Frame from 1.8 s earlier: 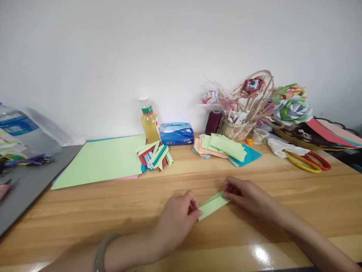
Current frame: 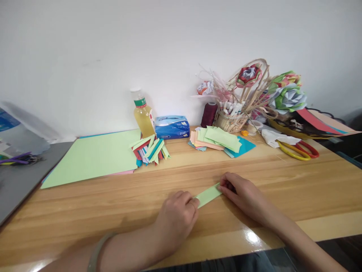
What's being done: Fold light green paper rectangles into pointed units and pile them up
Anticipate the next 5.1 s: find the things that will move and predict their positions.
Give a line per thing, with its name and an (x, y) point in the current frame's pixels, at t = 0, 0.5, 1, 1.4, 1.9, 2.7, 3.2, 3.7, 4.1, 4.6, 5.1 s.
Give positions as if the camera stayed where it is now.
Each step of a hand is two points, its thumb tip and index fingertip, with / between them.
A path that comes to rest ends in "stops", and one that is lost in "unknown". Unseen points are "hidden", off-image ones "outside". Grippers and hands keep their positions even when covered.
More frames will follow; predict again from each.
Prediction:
light green paper rectangle: (208, 196) (207, 194) (206, 195) (208, 194) (207, 193) (207, 196) (211, 186) (199, 175) (197, 182) stops
left hand: (192, 204)/(197, 208) (191, 201)/(198, 202) (188, 198)/(195, 199) (190, 199)/(202, 197) (190, 202)/(201, 196) (195, 208)/(201, 199) (190, 191)/(193, 196) (186, 180)/(185, 183) (188, 186)/(188, 186) (187, 186)/(203, 181) (178, 203)/(195, 200)
right hand: (220, 185)/(223, 189) (219, 184)/(222, 188) (219, 185)/(222, 189) (219, 186)/(223, 189) (221, 184)/(222, 189) (222, 220)/(216, 196) (225, 185)/(212, 171) (209, 164)/(205, 171) (203, 169)/(200, 170) (203, 169)/(196, 165) (202, 169)/(196, 164)

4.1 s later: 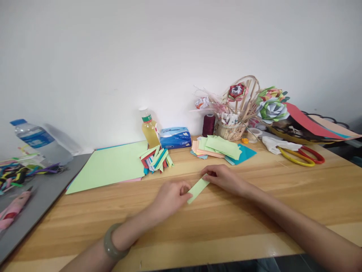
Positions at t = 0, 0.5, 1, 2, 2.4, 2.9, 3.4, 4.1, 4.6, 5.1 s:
light green paper rectangle: (198, 189) (197, 192) (198, 190) (198, 191) (200, 182) (201, 181) (195, 178) (191, 179) (199, 183) (200, 183)
left hand: (190, 192)/(190, 192) (189, 192)/(204, 188) (181, 209)/(196, 206) (178, 215)/(190, 208) (181, 202)/(188, 198) (190, 182)/(196, 183) (183, 170)/(187, 167) (192, 183)/(199, 175) (189, 190)/(194, 187) (189, 188)/(190, 191)
right hand: (204, 176)/(201, 178) (204, 176)/(198, 173) (203, 177)/(198, 171) (212, 197)/(201, 178) (213, 196)/(208, 167) (218, 185)/(209, 180) (201, 177)/(197, 178) (206, 187)/(190, 185) (204, 189)/(200, 192) (202, 194)/(200, 192)

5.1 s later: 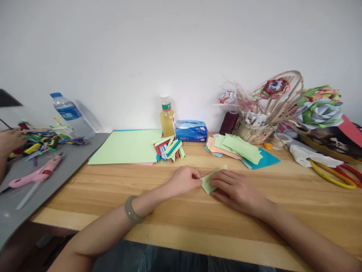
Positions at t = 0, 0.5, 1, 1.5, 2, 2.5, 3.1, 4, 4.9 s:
light green paper rectangle: (212, 180) (212, 179) (213, 178) (212, 177) (212, 178) (212, 178) (217, 178) (222, 198) (221, 200)
left hand: (199, 182)/(201, 185) (200, 184)/(201, 186) (200, 185)/(201, 187) (199, 185)/(201, 187) (203, 184)/(200, 188) (202, 185)/(199, 187) (203, 185)/(200, 187) (199, 189)/(211, 188) (200, 188)/(209, 184)
right hand: (214, 191)/(211, 189) (211, 189)/(210, 192) (213, 189)/(213, 193) (213, 184)/(215, 191) (214, 185)/(215, 191) (217, 185)/(210, 184) (232, 198)/(213, 193) (220, 180)/(220, 184) (222, 186)/(216, 186)

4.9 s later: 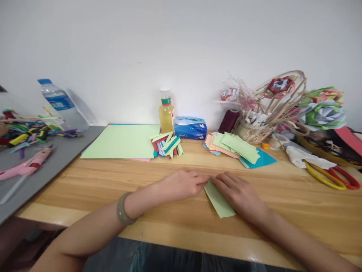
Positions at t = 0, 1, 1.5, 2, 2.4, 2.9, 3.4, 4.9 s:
light green paper rectangle: (218, 198) (218, 198) (219, 199) (220, 198) (216, 197) (214, 174) stops
left hand: (198, 186)/(206, 182) (198, 184)/(208, 182) (199, 186)/(208, 183) (198, 186)/(209, 183) (194, 180)/(213, 177) (198, 190)/(203, 187) (197, 192)/(203, 190) (200, 192)/(206, 186)
right hand: (220, 184)/(213, 184) (219, 189)/(213, 186) (227, 190)/(213, 185) (228, 190)/(210, 183) (234, 208)/(224, 211) (219, 184)/(216, 187) (217, 180)/(217, 185) (217, 180)/(219, 184)

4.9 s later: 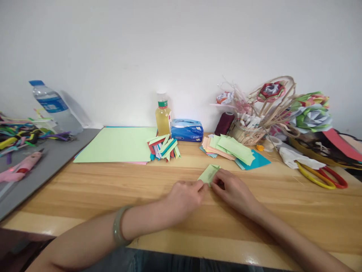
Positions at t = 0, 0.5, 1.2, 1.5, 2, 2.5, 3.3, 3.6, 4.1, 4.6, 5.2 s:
light green paper rectangle: (209, 175) (210, 176) (212, 196) (212, 197) (210, 197) (210, 196) (210, 196) (209, 197) (210, 197) (203, 182) (202, 185)
left hand: (197, 195)/(203, 189) (198, 193)/(205, 188) (197, 186)/(199, 183) (198, 185)/(198, 183) (198, 184)/(199, 181) (200, 181)/(198, 180) (200, 183)/(199, 179) (200, 183)/(205, 179) (201, 183)/(206, 179) (195, 179)/(188, 177) (189, 185)/(190, 184)
right hand: (214, 182)/(215, 186) (217, 182)/(216, 186) (216, 185)/(215, 188) (211, 180)/(213, 184) (213, 181)/(207, 181) (213, 183)/(207, 185) (213, 183)/(207, 184) (212, 184)/(207, 183) (224, 186)/(211, 185) (217, 191)/(211, 188) (218, 192)/(213, 191)

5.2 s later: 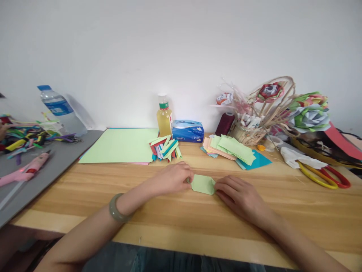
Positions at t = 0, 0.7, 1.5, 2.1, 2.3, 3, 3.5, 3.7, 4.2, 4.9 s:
light green paper rectangle: (203, 184) (205, 181) stops
left hand: (190, 185)/(191, 183) (195, 185)/(190, 183) (196, 185)/(195, 183) (198, 181)/(197, 182) (197, 180)/(196, 183) (195, 180)/(195, 182) (193, 179)/(193, 183) (191, 178)/(191, 181) (196, 186)/(201, 183) (195, 186)/(191, 186)
right hand: (219, 191)/(214, 190) (219, 190)/(215, 188) (219, 183)/(217, 186) (216, 179)/(216, 185) (215, 178)/(217, 184) (215, 178)/(217, 183) (216, 179)/(220, 183) stops

